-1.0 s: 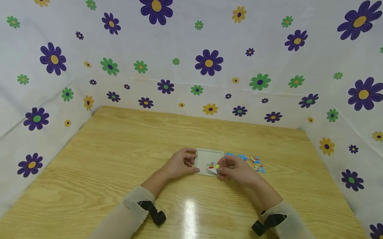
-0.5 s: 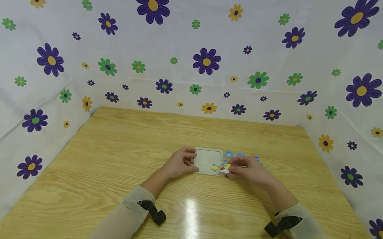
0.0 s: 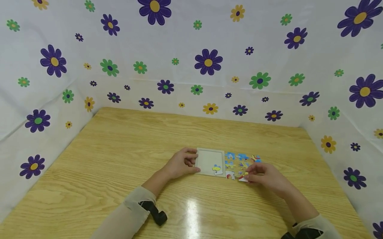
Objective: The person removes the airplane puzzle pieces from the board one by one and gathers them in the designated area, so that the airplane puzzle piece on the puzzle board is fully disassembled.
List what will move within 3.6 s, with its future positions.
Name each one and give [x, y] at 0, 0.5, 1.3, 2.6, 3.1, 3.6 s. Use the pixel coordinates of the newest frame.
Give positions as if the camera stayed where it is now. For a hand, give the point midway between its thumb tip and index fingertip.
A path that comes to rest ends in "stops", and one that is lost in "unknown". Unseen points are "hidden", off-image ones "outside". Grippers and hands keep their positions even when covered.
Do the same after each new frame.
yellow, blue and white puzzle piece: [217, 169] [217, 169] [217, 169] [234, 178] [256, 179] [263, 180]
right hand: [245, 173] [247, 174] [231, 168] [236, 170] [252, 171] [261, 174]

